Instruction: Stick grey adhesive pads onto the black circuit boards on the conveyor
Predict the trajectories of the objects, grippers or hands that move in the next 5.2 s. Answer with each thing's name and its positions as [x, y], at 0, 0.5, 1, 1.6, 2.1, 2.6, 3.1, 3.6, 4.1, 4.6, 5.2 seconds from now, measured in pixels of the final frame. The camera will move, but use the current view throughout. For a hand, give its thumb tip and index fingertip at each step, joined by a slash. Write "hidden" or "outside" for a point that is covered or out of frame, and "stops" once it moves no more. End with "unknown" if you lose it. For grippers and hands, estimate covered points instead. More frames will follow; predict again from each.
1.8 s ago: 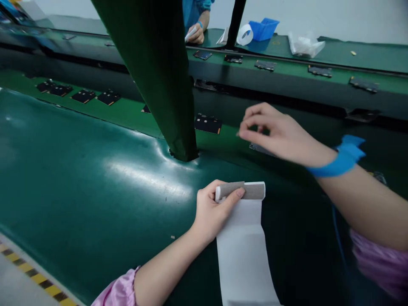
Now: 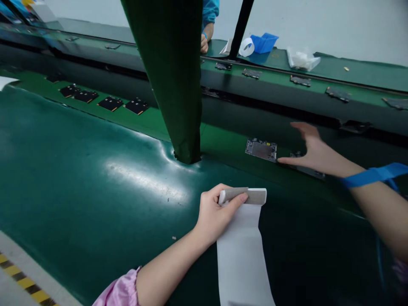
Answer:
black circuit board: hidden [206, 125] [206, 125] [206, 125] [222, 129] [399, 188] stops
black circuit board: hidden hidden hidden hidden [162, 116] [162, 116] [162, 116] [162, 116] [162, 116] [200, 118] [252, 142]
right hand: [274, 157]/[280, 131] [250, 180]/[254, 188] [210, 120]/[211, 124] [214, 125]/[218, 109] [225, 126]/[233, 94] [245, 188]/[245, 190] [247, 169]/[247, 176] [198, 118]/[197, 121] [205, 123]/[205, 123] [192, 133]/[192, 110] [257, 155]/[253, 141]

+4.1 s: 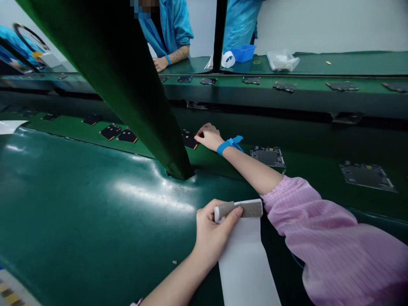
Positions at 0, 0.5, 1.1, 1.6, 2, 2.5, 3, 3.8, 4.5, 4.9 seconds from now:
black circuit board: [189, 139] [189, 134] [235, 154] [263, 158] stops
black circuit board: hidden hidden hidden [190, 151] [190, 151] [190, 151] [200, 150] [250, 164] stops
left hand: [239, 208]/[233, 216] [239, 208]/[234, 215] [239, 209]/[234, 215] [239, 208]/[233, 217] [239, 208]/[232, 216] [239, 208]/[232, 217] [239, 208]/[234, 216] [240, 207]/[232, 218] [240, 207]/[227, 222] [241, 210]/[237, 219]
right hand: [196, 137]/[197, 137] [185, 148]/[182, 126] [247, 165]/[241, 149] [237, 199]/[240, 206] [200, 142]/[201, 146] [206, 144]/[207, 138] [196, 154]/[193, 124] [230, 202]/[235, 208] [202, 144]/[205, 149] [210, 146]/[210, 138]

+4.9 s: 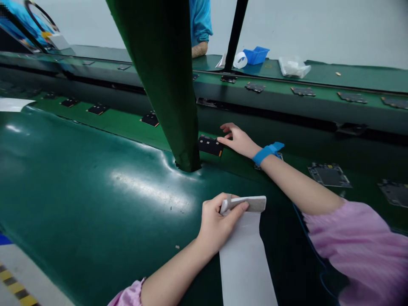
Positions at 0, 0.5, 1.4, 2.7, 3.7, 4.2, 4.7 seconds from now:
white backing strip with grey adhesive pads: [243, 227] [244, 232] [247, 235] [247, 238] stops
black circuit board: [210, 146] [210, 146] [210, 146] [210, 146] [328, 168] outside outside
black circuit board: hidden [202, 141] [202, 141] [202, 141] [202, 141] [267, 157] [288, 153]
left hand: [247, 203]/[242, 211] [250, 207]/[242, 217] [254, 213]/[245, 221] [256, 215]/[255, 216] [255, 215]/[254, 216] stops
right hand: [218, 142]/[219, 134] [235, 197]/[236, 202] [239, 207]/[238, 209] [237, 148]/[238, 153] [334, 175]/[353, 135] [256, 167]/[259, 134] [287, 163]/[304, 117]

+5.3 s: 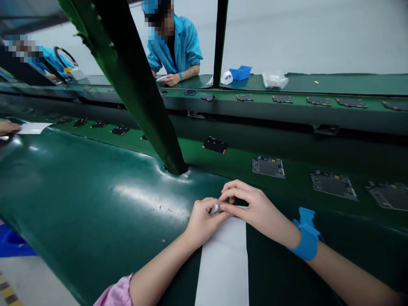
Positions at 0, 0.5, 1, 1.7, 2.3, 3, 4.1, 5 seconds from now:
white backing strip with grey adhesive pads: [226, 231] [229, 227] [229, 224] [228, 226] [223, 216] [217, 212] stops
black circuit board: [215, 145] [215, 145] [215, 145] [241, 146] [253, 160] [348, 183] stops
left hand: [231, 210]/[230, 214] [230, 205]/[217, 216] [229, 206]/[219, 215] [230, 206]/[222, 216] [218, 194]/[211, 192] [206, 191]/[192, 207] [212, 194]/[212, 195] [216, 192]/[217, 194]
right hand: [221, 203]/[220, 206] [231, 171]/[234, 177] [238, 142]/[238, 147] [233, 153]/[235, 136] [256, 170]/[251, 151] [223, 189]/[223, 188] [227, 180]/[231, 187] [224, 146]/[225, 148]

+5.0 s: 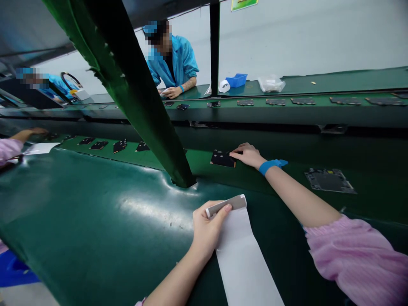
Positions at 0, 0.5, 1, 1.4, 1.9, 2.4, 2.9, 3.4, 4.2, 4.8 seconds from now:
black circuit board: [223, 158] [228, 158] [262, 171] [325, 191] stops
black circuit board: hidden [192, 156] [192, 156] [192, 156] [192, 156] [192, 156] [211, 160] [225, 155] [244, 172] [244, 172]
right hand: [229, 154]/[231, 156] [226, 167]/[222, 146] [267, 177]/[269, 145] [238, 197]/[240, 199] [215, 156]/[216, 159] unknown

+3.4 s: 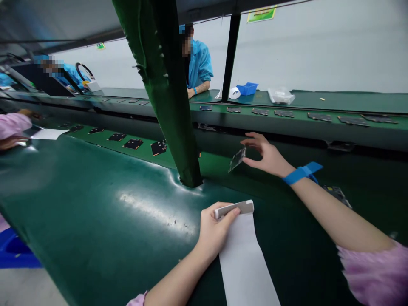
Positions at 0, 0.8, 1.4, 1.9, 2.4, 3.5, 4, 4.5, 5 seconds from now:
black circuit board: [238, 159] [341, 208] stops
black circuit board: hidden [206, 156] [206, 156] [206, 156] [218, 159] [240, 170] [263, 175] stops
right hand: [241, 161]/[241, 137] [246, 195]/[249, 202] [215, 150]/[215, 153] [221, 155]/[223, 156] [222, 172]/[211, 149] [237, 175]/[235, 166] [243, 200]/[245, 206] [227, 161]/[228, 164] [231, 164]/[231, 168]

